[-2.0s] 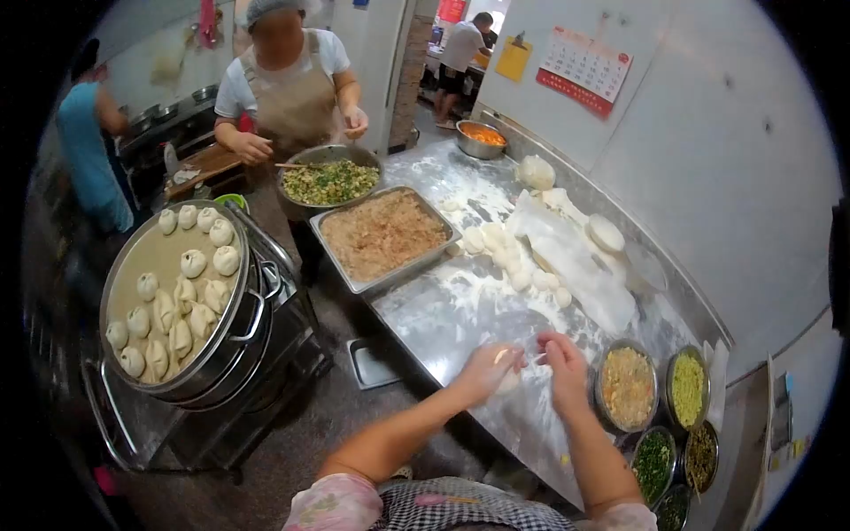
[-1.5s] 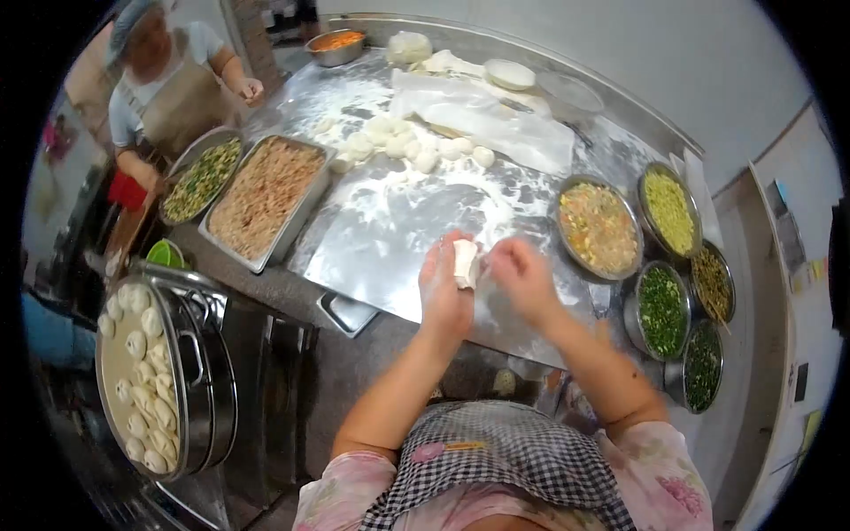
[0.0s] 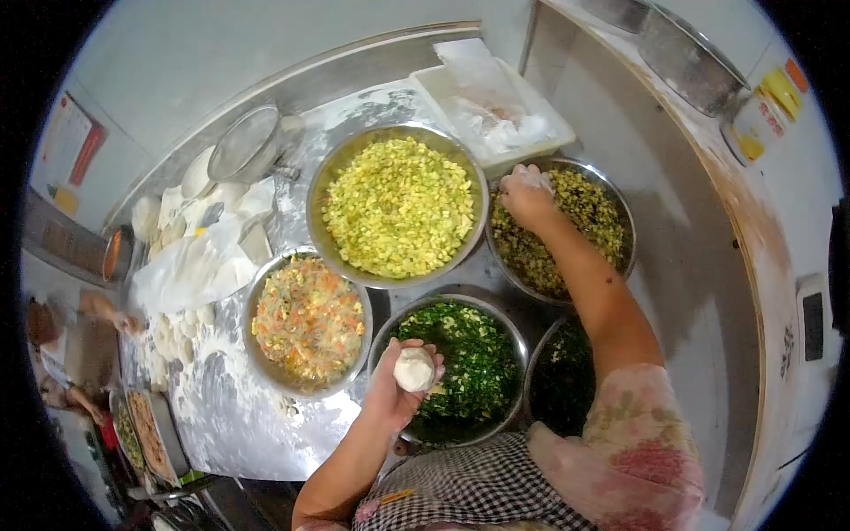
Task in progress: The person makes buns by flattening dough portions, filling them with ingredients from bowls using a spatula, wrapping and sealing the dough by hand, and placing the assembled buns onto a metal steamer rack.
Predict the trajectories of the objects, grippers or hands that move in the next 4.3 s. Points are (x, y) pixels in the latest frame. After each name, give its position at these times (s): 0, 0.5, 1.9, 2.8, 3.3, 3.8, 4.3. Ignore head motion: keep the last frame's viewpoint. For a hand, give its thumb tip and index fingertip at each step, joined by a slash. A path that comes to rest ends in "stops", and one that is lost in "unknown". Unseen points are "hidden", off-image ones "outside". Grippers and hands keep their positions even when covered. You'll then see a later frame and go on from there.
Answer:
round pleated bun: (414, 369) (393, 380) (221, 530) (238, 465) (220, 462) outside outside
left hand: (393, 339)/(417, 346) (369, 352)/(392, 356) (208, 517)/(210, 511) (215, 451)/(226, 448) (204, 453)/(209, 442) (189, 527)/(188, 521) unknown
right hand: (510, 195)/(508, 189) (520, 192)/(519, 192) outside/(209, 527) (422, 358)/(407, 339) (216, 465)/(207, 450) outside unknown

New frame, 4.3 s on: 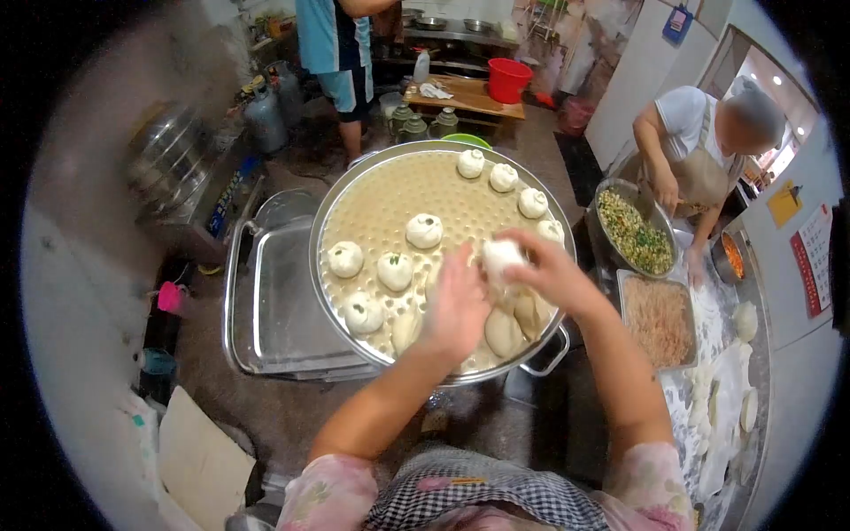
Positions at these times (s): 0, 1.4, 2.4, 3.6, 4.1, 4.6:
wooden filling spatula: hidden hidden hidden (688, 525) (704, 485) outside
dough wrapper for a meat bun: hidden hidden (657, 472) (651, 461) (669, 490) (670, 515)
left hand: (445, 258)/(484, 253) (611, 263)/(619, 236) (651, 473)/(666, 467) (659, 459)/(658, 448) (671, 494)/(673, 489) (680, 513)/(673, 516)
right hand: (508, 273)/(501, 237) (646, 470)/(639, 472) unknown

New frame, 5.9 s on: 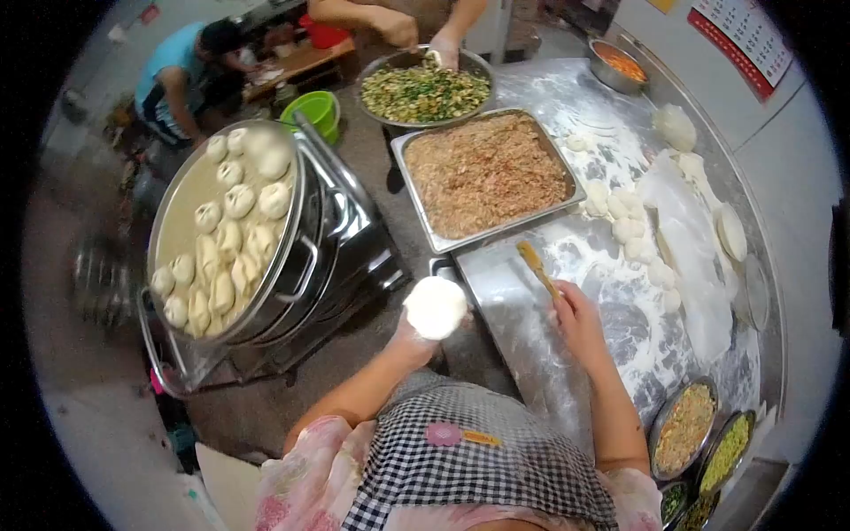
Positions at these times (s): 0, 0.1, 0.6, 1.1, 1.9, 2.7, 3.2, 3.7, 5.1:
wooden filling spatula: (538, 269) (525, 244) (504, 215) (492, 210) (493, 167) (489, 196) (496, 214) (476, 208) (476, 187)
dough wrapper for a meat bun: (436, 307) (425, 281) (403, 227) (400, 215) (439, 159) (385, 206) (382, 210) (397, 200) (386, 201)
left hand: (455, 304)/(457, 292) (447, 289)/(443, 264) (417, 227)/(417, 216) (418, 218)/(414, 208) (458, 163)/(452, 153) (408, 210)/(399, 196) (402, 214)/(395, 200) (419, 205)/(411, 193) (408, 215)/(394, 188)
right hand: (560, 298)/(553, 286) (550, 273)/(543, 258) (523, 225)/(514, 217) (512, 212)/(509, 221) (499, 170)/(491, 162) (519, 209)/(508, 198) (524, 220)/(516, 218) (488, 213)/(480, 215) (512, 201)/(495, 188)

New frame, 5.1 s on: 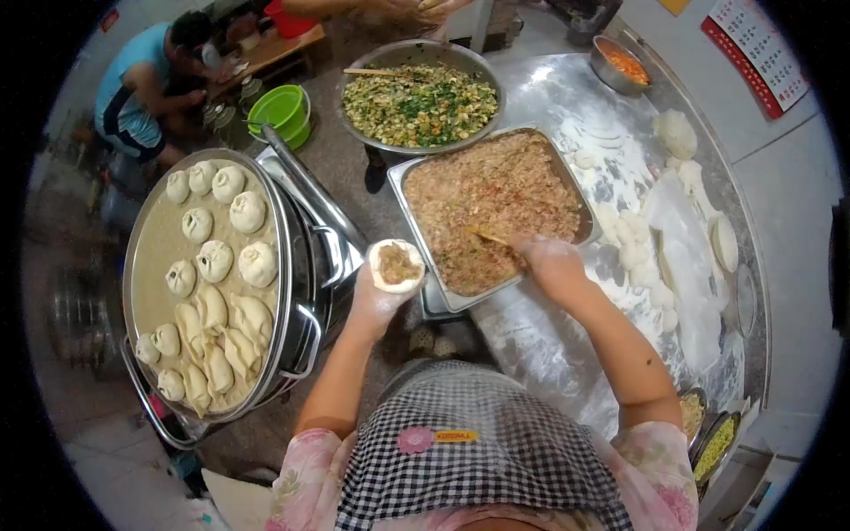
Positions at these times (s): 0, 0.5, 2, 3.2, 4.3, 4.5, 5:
wooden filling spatula: (495, 239) (502, 268) (498, 285) (530, 233) (502, 263) (459, 288) (194, 326)
dough wrapper for a meat bun: (396, 265) (424, 277) (456, 284) (438, 262) (470, 297) (441, 315) (216, 371)
left hand: (423, 283)/(403, 247) (449, 300)/(429, 260) (491, 325)/(484, 254) (458, 289)/(446, 249) (493, 316)/(473, 250) (464, 329)/(443, 266) (201, 354)/(211, 329)
right hand: (537, 258)/(517, 241) (530, 284)/(515, 275) (550, 306)/(530, 283) (558, 261)/(549, 241) (495, 305)/(495, 273) (466, 315)/(455, 291) (212, 347)/(206, 341)

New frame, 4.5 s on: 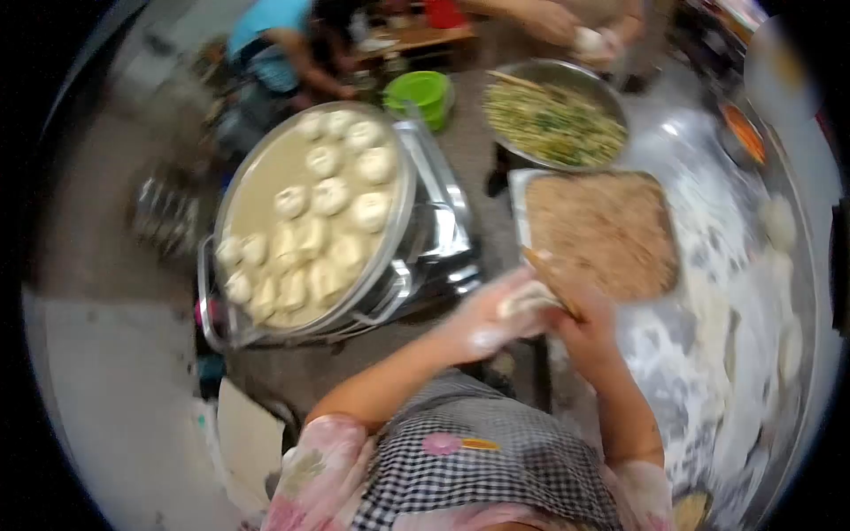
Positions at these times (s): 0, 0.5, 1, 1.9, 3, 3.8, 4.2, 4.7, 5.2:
wooden filling spatula: (551, 283) (299, 234) (240, 193) (611, 442) (643, 490) (651, 479) (660, 448) (653, 432) (613, 326)
dough wrapper for a meat bun: (527, 301) (328, 280) (257, 211) hidden hidden hidden hidden (261, 210) (261, 210)
dough wrapper for a meat bun: hidden hidden hidden hidden (630, 436) (621, 439) (624, 453) (597, 474) (563, 379)
left hand: (543, 319)/(542, 262) (295, 258)/(313, 243) (230, 204)/(238, 197) (463, 351)/(489, 325) (625, 440)/(643, 436) (632, 440)/(641, 426) (629, 453)/(629, 443) (617, 469)/(619, 456) (573, 387)/(584, 367)
right hand: (548, 309)/(546, 284) (308, 256)/(305, 250) (249, 205)/(256, 204) (587, 448)/(570, 454) (629, 502)/(620, 508) (635, 493)/(628, 491) (638, 461)/(633, 457) (644, 452)/(647, 449) (622, 373)/(618, 369)

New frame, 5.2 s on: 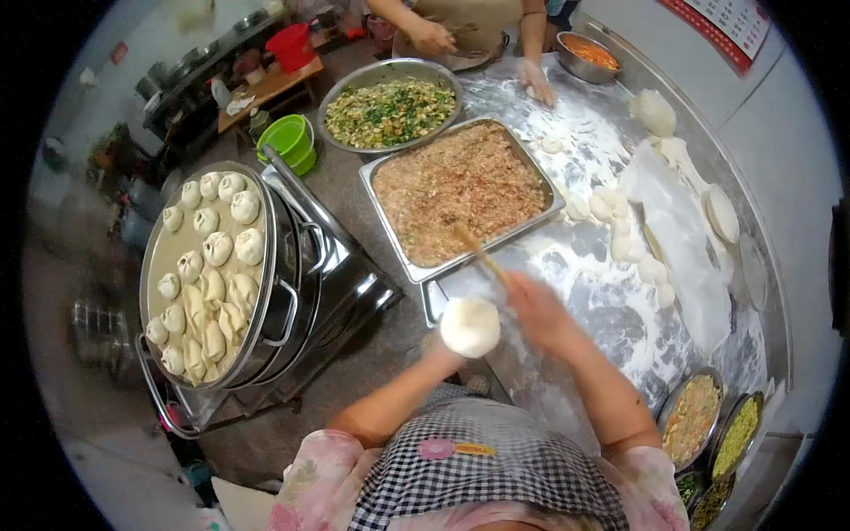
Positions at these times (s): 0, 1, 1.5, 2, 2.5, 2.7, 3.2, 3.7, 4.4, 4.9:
wooden filling spatula: (481, 254) (449, 226) (457, 223) (451, 233) (430, 185) (427, 200) (452, 200) (445, 229) (423, 212) (458, 220)
dough wrapper for a meat bun: (470, 327) (383, 251) (385, 251) (385, 249) (406, 190) (404, 200) (369, 227) (381, 235) (400, 207) (372, 225)
left hand: (484, 330)/(486, 307) (397, 252)/(390, 239) (404, 254)/(393, 240) (401, 251)/(390, 239) (436, 201)/(421, 174) (427, 220)/(408, 180) (392, 242)/(374, 211) (400, 251)/(386, 222) (421, 231)/(414, 191) (390, 239)/(378, 213)
right hand: (513, 291)/(510, 291) (472, 234)/(462, 235) (489, 236)/(479, 222) (471, 235)/(462, 238) (479, 220)/(451, 190) (482, 220)/(447, 201) (488, 211)/(475, 203) (471, 233)/(459, 229) (482, 226)/(446, 208) (495, 233)/(480, 218)

